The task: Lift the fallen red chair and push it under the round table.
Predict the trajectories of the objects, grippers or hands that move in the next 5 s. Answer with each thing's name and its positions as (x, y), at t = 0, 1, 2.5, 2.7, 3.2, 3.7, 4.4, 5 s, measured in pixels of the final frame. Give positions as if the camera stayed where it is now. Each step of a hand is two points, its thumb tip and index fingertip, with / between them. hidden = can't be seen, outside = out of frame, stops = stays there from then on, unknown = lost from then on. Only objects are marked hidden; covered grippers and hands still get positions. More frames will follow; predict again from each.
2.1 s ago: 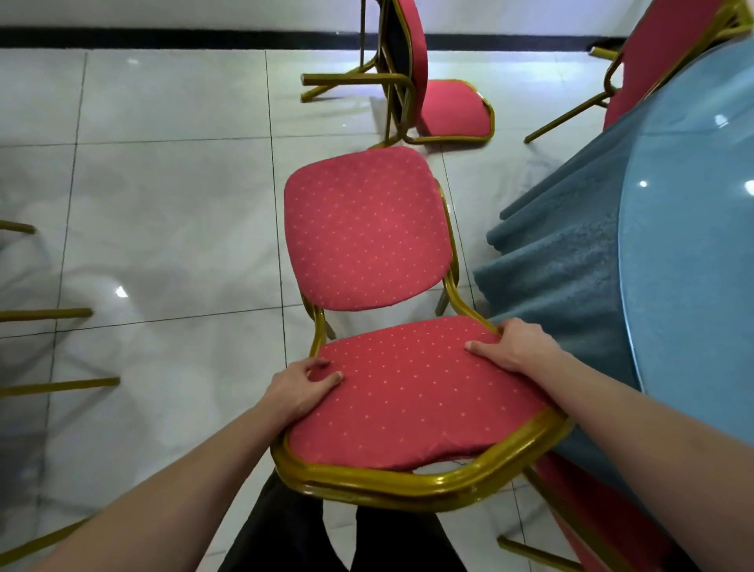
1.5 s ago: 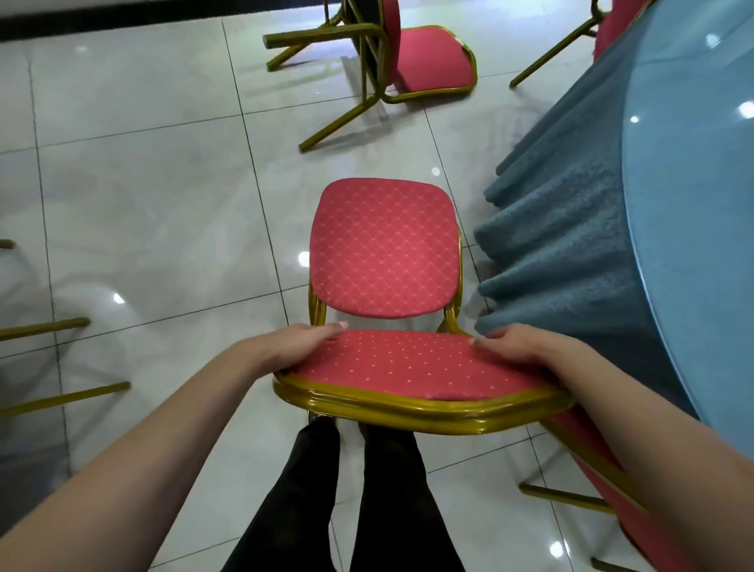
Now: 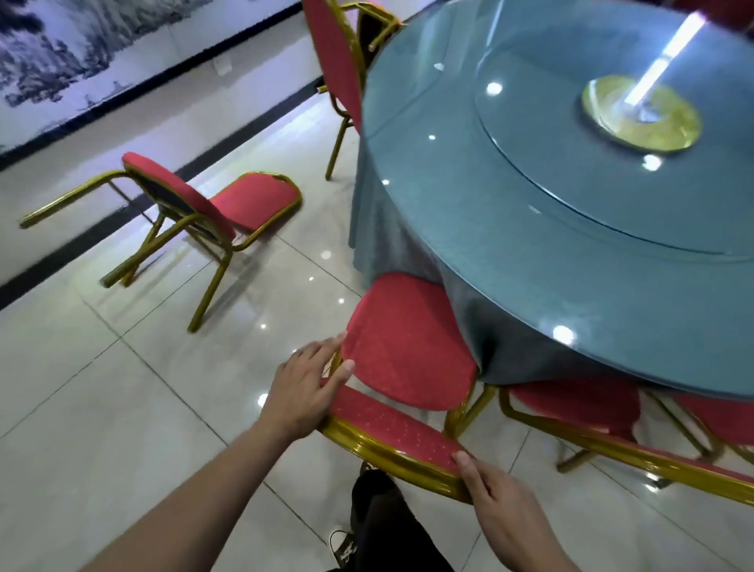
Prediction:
red chair with gold frame: (403, 380) (398, 361) (407, 313) (376, 278) stops
left hand: (347, 362)/(345, 335) (316, 342)/(330, 318) (339, 202)/(355, 190) (311, 178)/(329, 170) (224, 101)/(243, 100) (129, 7)/(147, 16) outside outside
right hand: (464, 452)/(446, 465) (408, 427)/(435, 402) (394, 278)/(425, 277) (382, 252)/(413, 243) (302, 130)/(330, 119) (207, 25)/(228, 22) outside outside

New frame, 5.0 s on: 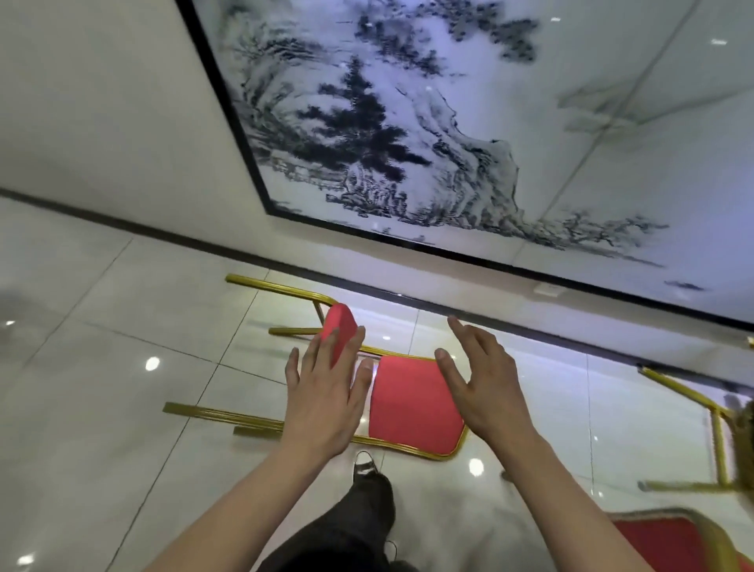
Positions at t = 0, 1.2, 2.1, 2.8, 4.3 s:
red chair with gold frame: (377, 392) (377, 392) (377, 392) (377, 392) (427, 377)
left hand: (363, 360)/(358, 326) (434, 300)/(397, 298) (481, 374)/(457, 385) (445, 418)/(429, 427) (500, 414)/(483, 436)
right hand: (444, 351)/(452, 316) (458, 256)/(435, 240) (466, 319)/(442, 311) (447, 376)/(429, 364) (482, 342)/(457, 329)

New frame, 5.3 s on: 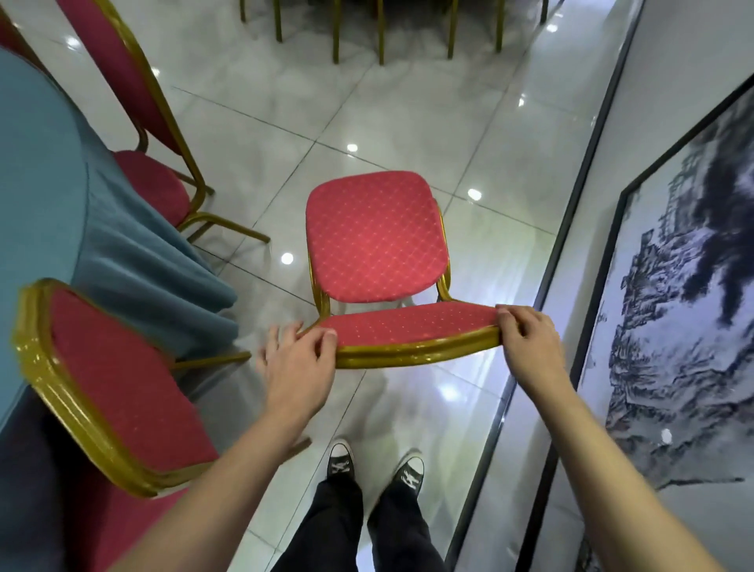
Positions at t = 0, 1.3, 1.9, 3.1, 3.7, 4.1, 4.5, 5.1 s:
red chair with gold frame: (386, 283) (374, 215) (365, 229) (271, 227) (274, 231) (268, 230) (233, 241) (203, 266)
left hand: (332, 326)/(337, 327) (321, 225)/(319, 204) (344, 272)/(329, 241) (283, 222)/(255, 225) (305, 198)/(269, 213) (290, 193)/(252, 208) (232, 198)/(199, 218) (173, 237)/(141, 258)
right hand: (505, 309)/(489, 308) (482, 204)/(460, 197) (462, 173)/(438, 179) (318, 122)/(299, 124) (297, 109)/(283, 120) (272, 100)/(264, 117) (223, 109)/(221, 129) (188, 135)/(187, 157)

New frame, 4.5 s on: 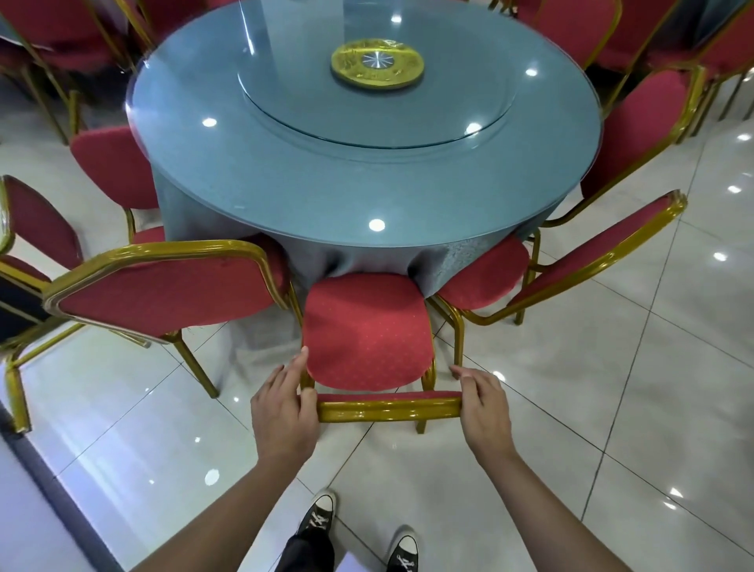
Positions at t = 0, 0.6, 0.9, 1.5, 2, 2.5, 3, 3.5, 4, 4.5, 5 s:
red chair with gold frame: (371, 360) (358, 332) (359, 334) (362, 328) (351, 344) stops
red chair with gold frame: (183, 292) (183, 292) (183, 292) (183, 292) (183, 292) (183, 292) (130, 262) (164, 258) (125, 264) (111, 284) (105, 286)
left hand: (303, 387)/(306, 350) (276, 330)/(281, 301) (273, 328)/(279, 299) (280, 331)/(284, 303) (210, 318)/(219, 294) (10, 298)/(36, 270) outside/(21, 254) (70, 253)/(92, 240) (24, 256)/(49, 240) outside/(20, 254) outside/(10, 240)
right hand: (466, 372)/(447, 367) (433, 334)/(414, 330) (437, 332)/(417, 328) (436, 330)/(425, 326) (354, 290)/(355, 273) (192, 253)/(204, 234) (171, 215)/(187, 204) (210, 219)/(223, 220) (165, 234)/(188, 260) (144, 295)/(158, 297) (117, 297)/(138, 296)

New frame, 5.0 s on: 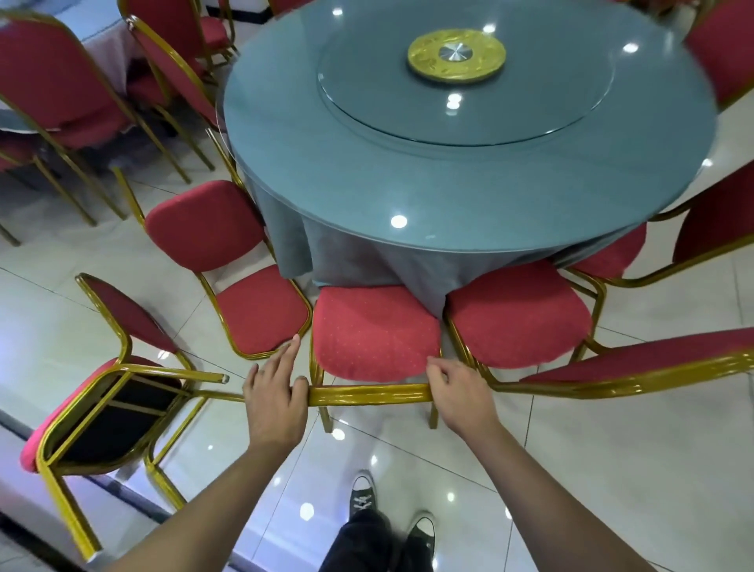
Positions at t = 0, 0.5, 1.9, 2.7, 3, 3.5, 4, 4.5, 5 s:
red chair with gold frame: (377, 356) (359, 339) (380, 309) (378, 311) (371, 315) stops
left hand: (296, 375)/(296, 338) (248, 326)/(260, 294) (277, 262)/(290, 236) (280, 256)/(288, 239) (259, 247)/(264, 232) (135, 278)/(137, 260) (21, 305)/(25, 284) (60, 244)/(66, 232) (75, 187)/(76, 178)
right hand: (434, 364)/(429, 356) (383, 353)/(382, 346) (402, 280)/(405, 275) (389, 277)/(400, 274) (369, 258)/(385, 250) (262, 234)/(280, 226) (139, 226)/(171, 215) (158, 189)/(185, 182) (160, 151)/(183, 151)

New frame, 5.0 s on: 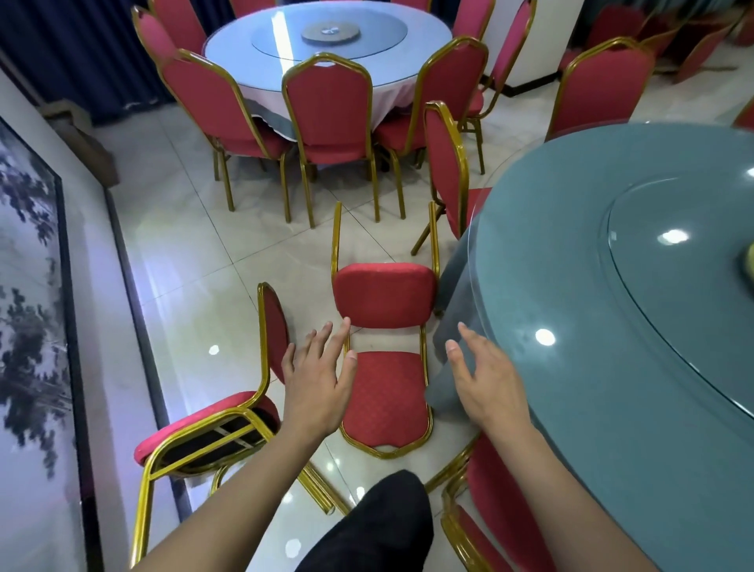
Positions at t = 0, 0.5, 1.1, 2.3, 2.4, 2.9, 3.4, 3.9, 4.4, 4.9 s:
red chair with gold frame: (384, 340) (384, 340) (384, 340) (384, 340) (384, 340) (378, 352) (372, 314) (355, 281) (343, 252) (332, 197)
left hand: (346, 349)/(345, 318) (364, 318)/(361, 290) (357, 292)/(354, 273) (359, 386)/(353, 373) (361, 387)/(354, 374) (361, 384)/(352, 370) (347, 352)/(339, 339) (326, 314)/(315, 317) (300, 258)/(303, 276) (302, 217)/(309, 219)
right hand: (451, 342)/(460, 324) (465, 318)/(472, 303) (426, 298)/(439, 287) (409, 388)/(420, 377) (410, 389)/(422, 378) (406, 387)/(419, 374) (401, 354)/(414, 342) (390, 318)/(406, 313) (383, 299)/(403, 307) (384, 227)/(381, 250)

